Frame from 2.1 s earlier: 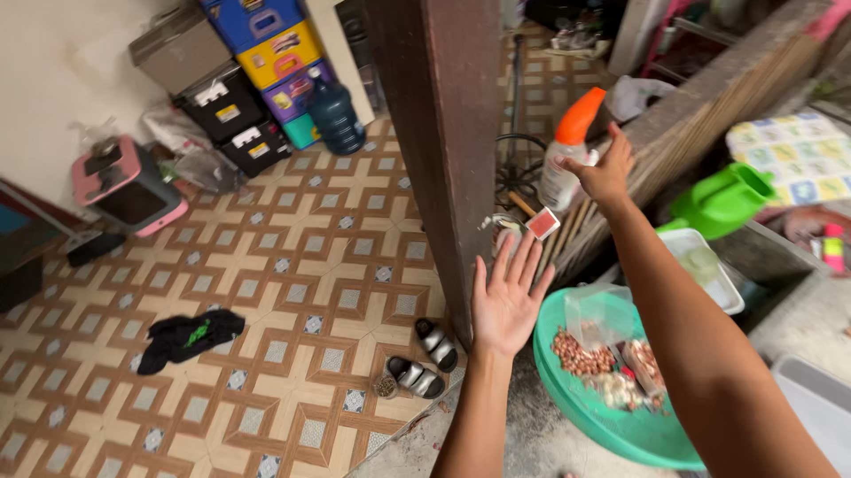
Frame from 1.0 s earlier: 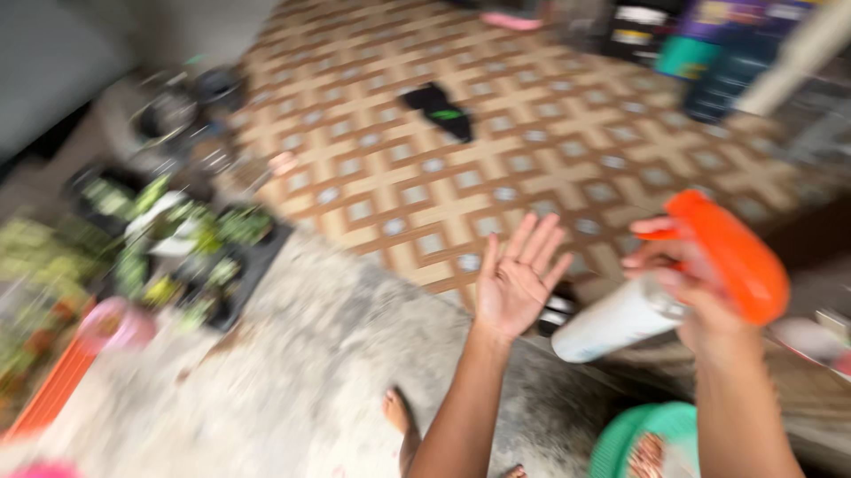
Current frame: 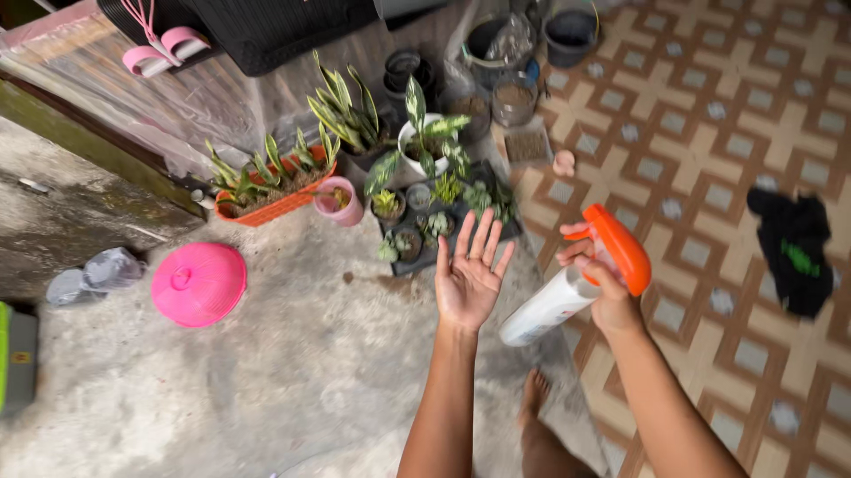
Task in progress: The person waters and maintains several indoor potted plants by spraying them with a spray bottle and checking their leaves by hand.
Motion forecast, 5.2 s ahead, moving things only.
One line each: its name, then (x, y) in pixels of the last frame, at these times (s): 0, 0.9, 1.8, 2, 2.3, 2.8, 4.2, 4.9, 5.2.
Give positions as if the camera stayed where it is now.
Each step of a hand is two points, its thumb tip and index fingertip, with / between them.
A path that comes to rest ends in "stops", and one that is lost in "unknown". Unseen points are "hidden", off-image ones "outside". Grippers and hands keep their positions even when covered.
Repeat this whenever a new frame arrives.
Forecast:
white spray bottle with orange trigger: (574, 281) (426, 192) (353, 168) (351, 171) (344, 177) (341, 182) (356, 203) stops
left hand: (440, 237)/(472, 211) (281, 151)/(304, 124) (247, 155)/(259, 137) (250, 157)/(260, 139) (249, 158)/(257, 140) (268, 170)/(279, 160) (328, 178)/(327, 179) stops
right hand: (583, 264)/(585, 220) (406, 170)/(398, 159) (325, 153)/(324, 146) (321, 156)/(322, 146) (317, 164)/(316, 152) (317, 166)/(317, 154) (333, 187)/(331, 187) (337, 188)/(337, 188) (340, 186)/(339, 185)

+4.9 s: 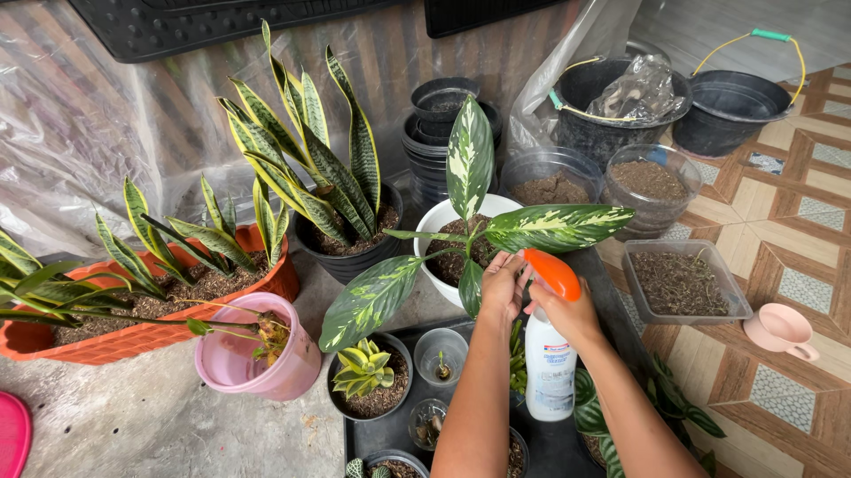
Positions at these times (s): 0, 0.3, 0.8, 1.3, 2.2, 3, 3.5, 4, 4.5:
white spray bottle with orange trigger: (551, 341) (554, 339) (567, 348) (547, 373) (538, 382) (542, 374) (581, 405) (566, 390) (566, 388)
left hand: (521, 253)/(518, 251) (520, 255)/(517, 251) (538, 253)/(545, 247) (535, 285)/(553, 284) (522, 294)/(512, 307) (523, 270)/(531, 282) (518, 342)/(534, 330) (529, 330)/(528, 316) (516, 325)/(526, 310)
right hand: (533, 288)/(531, 287) (542, 287)/(538, 281) (570, 300)/(574, 279) (547, 335)/(537, 309) (517, 351)/(524, 329) (531, 329)/(520, 306) (561, 378)/(527, 352) (555, 356)/(534, 328) (546, 354)/(528, 322)

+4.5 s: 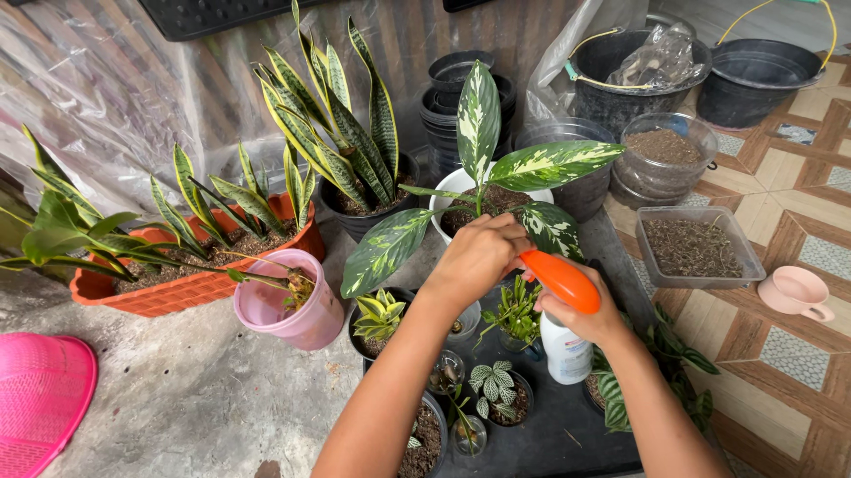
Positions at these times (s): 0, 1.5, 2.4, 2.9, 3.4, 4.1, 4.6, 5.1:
white spray bottle with orange trigger: (564, 325) (544, 310) (557, 305) (571, 294) (561, 316) (580, 345) (559, 316) (548, 324)
left hand: (519, 265)/(528, 251) (522, 246)/(508, 242) (477, 236)/(448, 206) (493, 242)/(487, 228) (536, 240)/(531, 269) (533, 278)/(543, 267) (525, 260)/(521, 220) (524, 243)/(531, 258)
right hand: (547, 296)/(532, 268) (531, 274)/(524, 254) (547, 255)/(545, 245) (578, 245)/(579, 224) (542, 292)/(542, 263) (568, 315)/(539, 278) (545, 286)/(542, 259) (531, 290)/(525, 263)

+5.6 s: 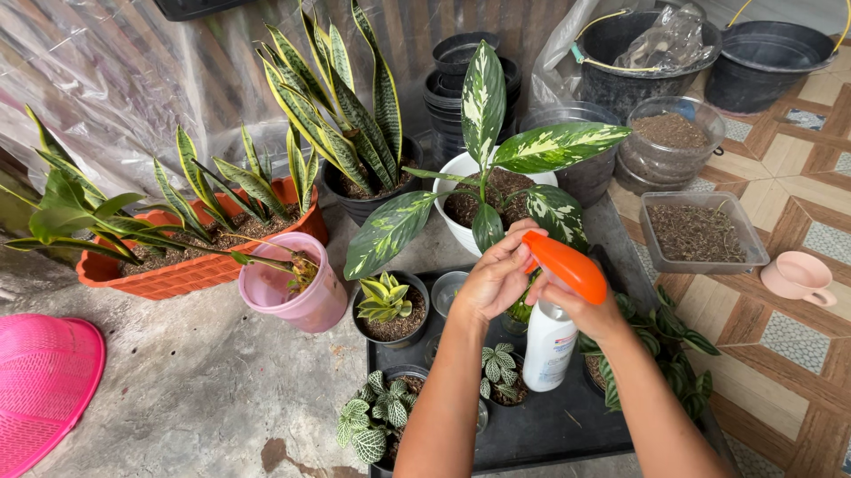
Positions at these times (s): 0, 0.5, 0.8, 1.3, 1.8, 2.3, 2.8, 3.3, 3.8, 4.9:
white spray bottle with orange trigger: (553, 321) (558, 307) (555, 294) (581, 246) (568, 281) (514, 313) (457, 315) (438, 334) (418, 328) (535, 305)
left hand: (523, 246)/(542, 235) (519, 240)/(546, 232) (478, 225)/(503, 218) (441, 248)/(454, 244) (433, 248)/(447, 247) (405, 256)/(420, 255) (344, 266)/(347, 272) (360, 263)/(340, 262) (354, 260)/(356, 251) (390, 269)/(397, 263)
right hand: (544, 290)/(531, 266) (539, 280)/(539, 253) (547, 247)/(547, 235) (581, 186)/(582, 161) (557, 231)/(554, 209) (486, 266)/(481, 253) (436, 268)/(430, 246) (418, 292)/(407, 271) (396, 288)/(393, 272) (520, 250)/(518, 238)

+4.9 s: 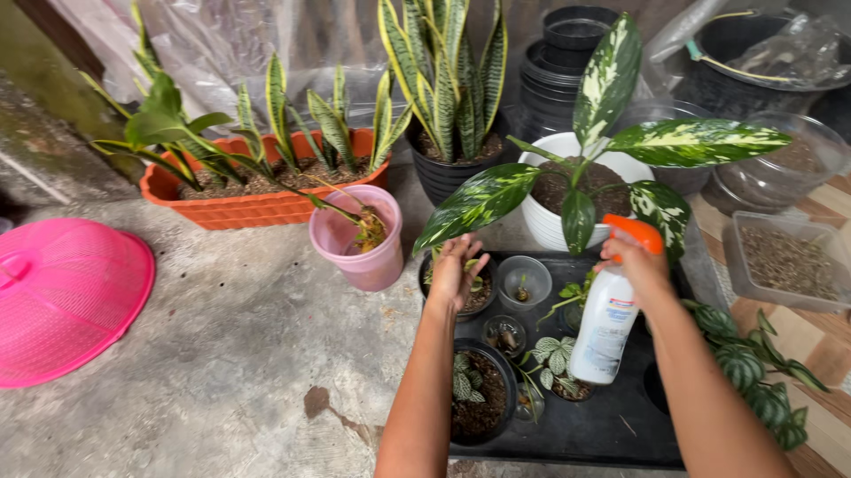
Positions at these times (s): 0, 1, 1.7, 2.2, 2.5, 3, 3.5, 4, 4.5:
white spray bottle with orange trigger: (612, 303) (672, 343) (627, 395) (637, 416) (653, 418) (681, 413) (681, 405) (641, 385) (641, 390)
long thin green stem: hidden hidden hidden hidden (591, 278) (594, 349) (597, 432) stops
left hand: (464, 239)/(469, 234) (489, 242)/(499, 231) (557, 278)/(553, 272) (566, 308)/(555, 288) (560, 290)/(559, 286) (585, 279)/(591, 282) (582, 293)/(577, 291) (592, 287)/(595, 279) (582, 285)/(583, 280)
right hand: (607, 243)/(605, 230) (694, 284)/(699, 263) (634, 340)/(636, 315) (646, 373)/(649, 345) (658, 377)/(661, 354) (701, 376)/(705, 341) (691, 372)/(699, 338) (615, 371)/(655, 339) (685, 323)/(674, 303)

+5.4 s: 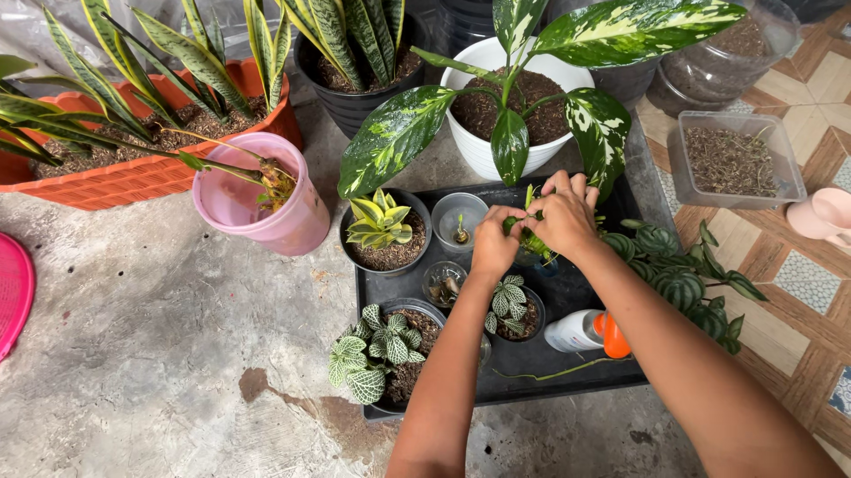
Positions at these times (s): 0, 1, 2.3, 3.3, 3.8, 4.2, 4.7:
green plant cutting: hidden hidden hidden (569, 203) (589, 179) (583, 181) (582, 171)
left hand: (521, 224)/(521, 214) (502, 238)/(504, 222) (529, 266)/(524, 253) (556, 254)/(564, 222) (555, 255)/(565, 224) (584, 197)/(576, 183) (556, 175)/(555, 172)
right hand: (527, 225)/(530, 215) (595, 233)/(588, 227) (597, 231)/(583, 218) (599, 188)/(591, 192) (642, 141)/(631, 142) (623, 151)/(610, 155) (649, 137)/(633, 139)

